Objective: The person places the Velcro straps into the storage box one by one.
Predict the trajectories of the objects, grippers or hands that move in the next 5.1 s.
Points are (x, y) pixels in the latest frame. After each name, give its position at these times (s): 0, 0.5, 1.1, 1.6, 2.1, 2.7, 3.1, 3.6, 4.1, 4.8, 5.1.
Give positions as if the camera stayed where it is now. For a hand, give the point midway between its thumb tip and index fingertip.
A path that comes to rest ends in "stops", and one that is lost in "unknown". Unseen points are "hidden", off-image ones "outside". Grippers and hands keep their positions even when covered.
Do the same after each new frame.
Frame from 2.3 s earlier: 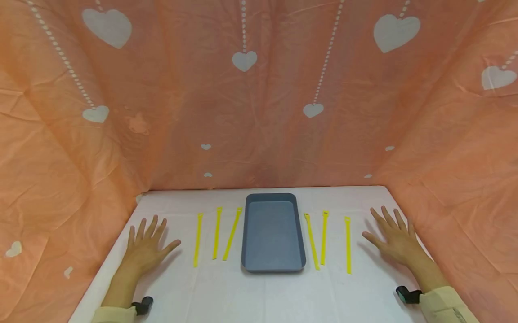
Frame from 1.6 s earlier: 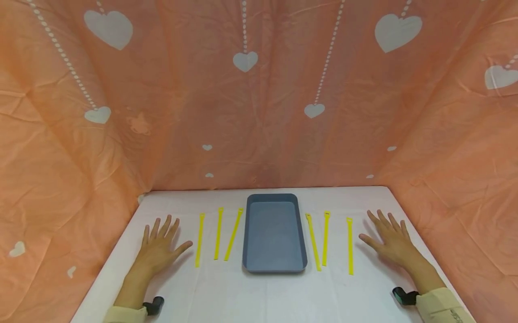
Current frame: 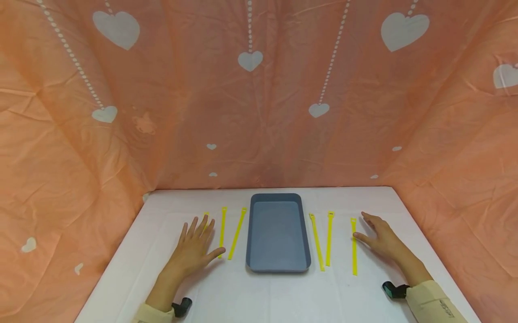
left hand: (215, 235) (228, 238) (240, 243) (247, 244) (253, 247) (255, 247) stops
right hand: (355, 225) (354, 223) (354, 222) (353, 222) (353, 221) (353, 222) (353, 224) (352, 223) (352, 220) (346, 213) (343, 210)

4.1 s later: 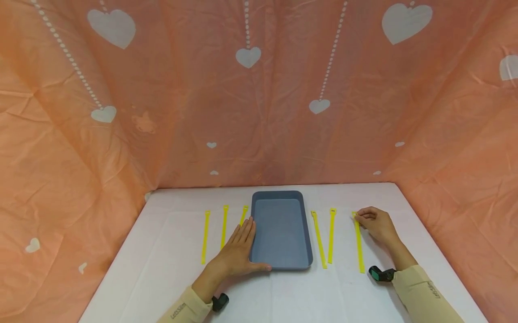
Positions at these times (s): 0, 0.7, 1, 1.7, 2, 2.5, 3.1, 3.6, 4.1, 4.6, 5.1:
yellow Velcro strap: (359, 242) (356, 240) (353, 238) (341, 226) (335, 222) (321, 218) (296, 220) (278, 225) (268, 228) (262, 231) (259, 231)
right hand: (354, 217) (348, 211) (345, 208) (336, 200) (331, 196) (320, 191) (297, 195) (279, 200) (269, 202) (262, 206) (257, 207)

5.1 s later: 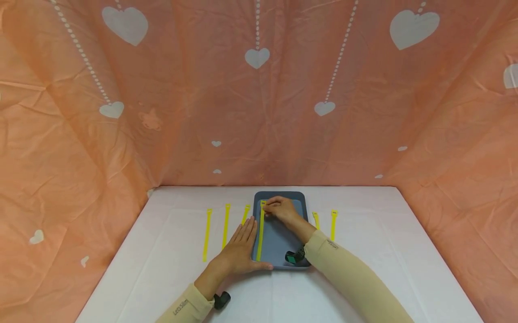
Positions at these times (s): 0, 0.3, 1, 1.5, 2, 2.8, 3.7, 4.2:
right hand: (260, 207) (259, 208) (259, 210) (259, 211) (260, 211) (263, 212) (280, 208) (301, 205)

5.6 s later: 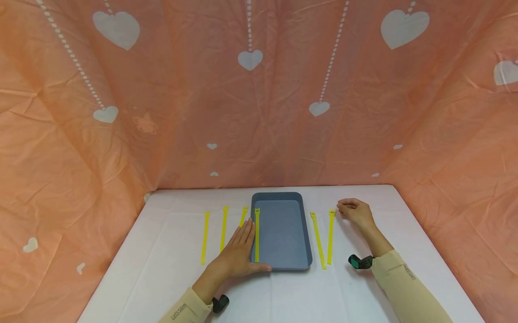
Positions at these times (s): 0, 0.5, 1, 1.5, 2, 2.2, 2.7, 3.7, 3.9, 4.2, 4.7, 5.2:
yellow Velcro strap: (330, 238) (330, 238) (330, 238) (330, 238) (330, 238) (331, 238) (331, 237) (334, 232) (336, 229) (336, 223) (330, 218) (318, 217)
right hand: (335, 205) (334, 208) (332, 210) (331, 211) (330, 212) (330, 213) (331, 212) (335, 204) (337, 199) (336, 194) (328, 188) (316, 186)

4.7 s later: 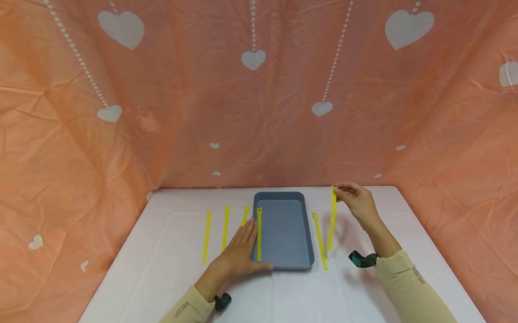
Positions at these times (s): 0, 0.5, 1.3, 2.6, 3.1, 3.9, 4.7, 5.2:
yellow Velcro strap: (333, 219) (321, 218) (301, 222) (274, 231) (270, 232) (267, 233) stops
right hand: (330, 188) (318, 186) (297, 191) (272, 202) (267, 205) (265, 209) stops

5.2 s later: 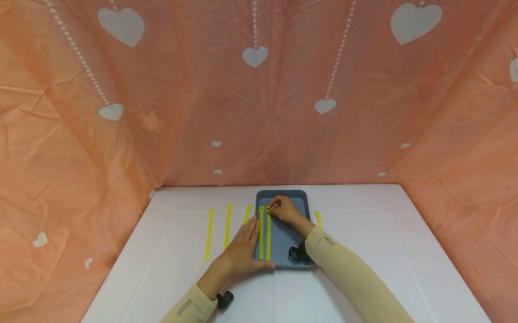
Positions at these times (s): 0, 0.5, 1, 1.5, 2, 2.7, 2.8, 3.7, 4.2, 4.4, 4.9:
right hand: (266, 210) (266, 210) (267, 209) (266, 209) (266, 207) (267, 204) (268, 204) (282, 196) (295, 197) (301, 197) (314, 198)

